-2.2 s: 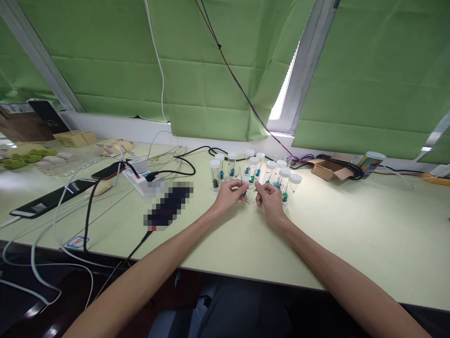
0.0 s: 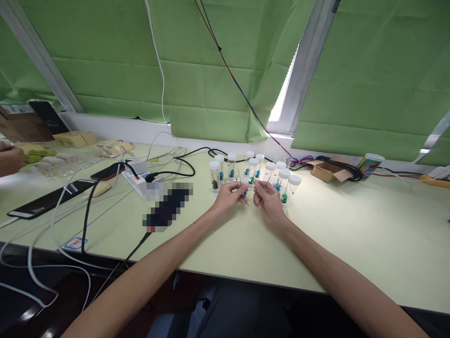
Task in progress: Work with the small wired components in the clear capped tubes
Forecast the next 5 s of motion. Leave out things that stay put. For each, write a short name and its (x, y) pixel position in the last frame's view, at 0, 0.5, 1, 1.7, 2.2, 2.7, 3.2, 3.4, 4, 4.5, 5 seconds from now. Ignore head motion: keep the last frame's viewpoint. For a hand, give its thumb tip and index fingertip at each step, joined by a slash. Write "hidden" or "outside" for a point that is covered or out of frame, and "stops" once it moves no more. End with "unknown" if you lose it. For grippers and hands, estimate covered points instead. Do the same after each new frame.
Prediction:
right hand: (256, 183)/(256, 185) (254, 184)/(258, 195) (256, 183)/(255, 186) (256, 182)/(257, 191) stops

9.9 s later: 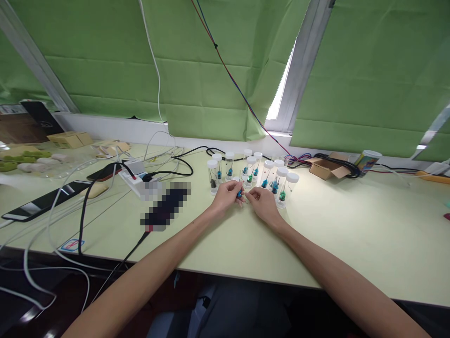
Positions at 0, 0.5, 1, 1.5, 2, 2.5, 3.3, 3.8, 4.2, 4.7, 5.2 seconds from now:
left hand: (246, 181)/(243, 192) (244, 182)/(243, 190) (246, 188)/(243, 190) (240, 179)/(235, 179) (240, 178)/(235, 177) (241, 180)/(237, 181) (243, 181)/(239, 183) (243, 183)/(240, 183) (244, 183)/(241, 184) stops
right hand: (247, 194)/(248, 199) (251, 200)/(249, 202) (251, 200)/(248, 202) (243, 200)/(241, 197) (252, 196)/(250, 191) (259, 199)/(256, 196) (260, 201)/(253, 198) (252, 200)/(246, 198) stops

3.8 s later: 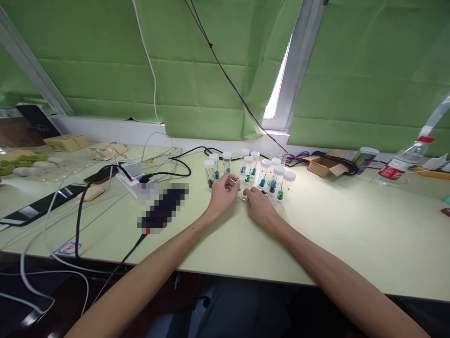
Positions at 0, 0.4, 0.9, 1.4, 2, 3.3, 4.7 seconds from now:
right hand: (250, 199)/(244, 197) (251, 200)/(244, 197) (249, 200)/(243, 197) (249, 201)/(242, 197) (248, 204)/(244, 198) (242, 195)/(243, 191) (261, 198)/(255, 195)

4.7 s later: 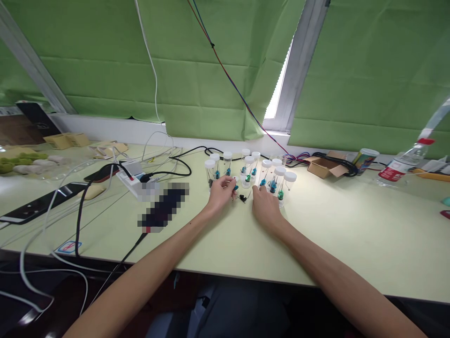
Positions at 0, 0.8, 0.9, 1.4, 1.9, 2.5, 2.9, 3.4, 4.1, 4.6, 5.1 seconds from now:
left hand: (240, 179)/(237, 184) (241, 180)/(237, 186) (241, 180)/(238, 186) (241, 180)/(238, 185) (242, 182)/(238, 186) (242, 183)/(238, 187) (242, 185)/(240, 188) (244, 187)/(241, 190) (244, 186)/(241, 189) (248, 186)/(246, 188) (248, 187)/(244, 184)
right hand: (261, 199)/(255, 195) (261, 202)/(258, 196) (261, 202)/(258, 196) (263, 202)/(255, 197) (255, 199)/(250, 197) (251, 197)/(247, 192) (244, 198)/(242, 194) (243, 198)/(242, 194) (242, 194)/(248, 189) (247, 188)/(249, 189) (249, 186)/(251, 186)

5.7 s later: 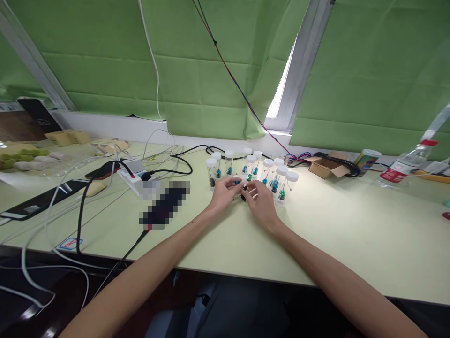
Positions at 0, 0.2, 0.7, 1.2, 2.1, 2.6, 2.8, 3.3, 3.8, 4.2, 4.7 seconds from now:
right hand: (244, 190)/(246, 188) (245, 191)/(246, 189) (244, 186)/(246, 197) (247, 186)/(246, 196) (241, 186)/(244, 200) (244, 183)/(243, 199) (244, 182)/(244, 199) (242, 190)/(245, 188) (244, 186)/(246, 195) (247, 184)/(249, 201) (241, 189)/(245, 188)

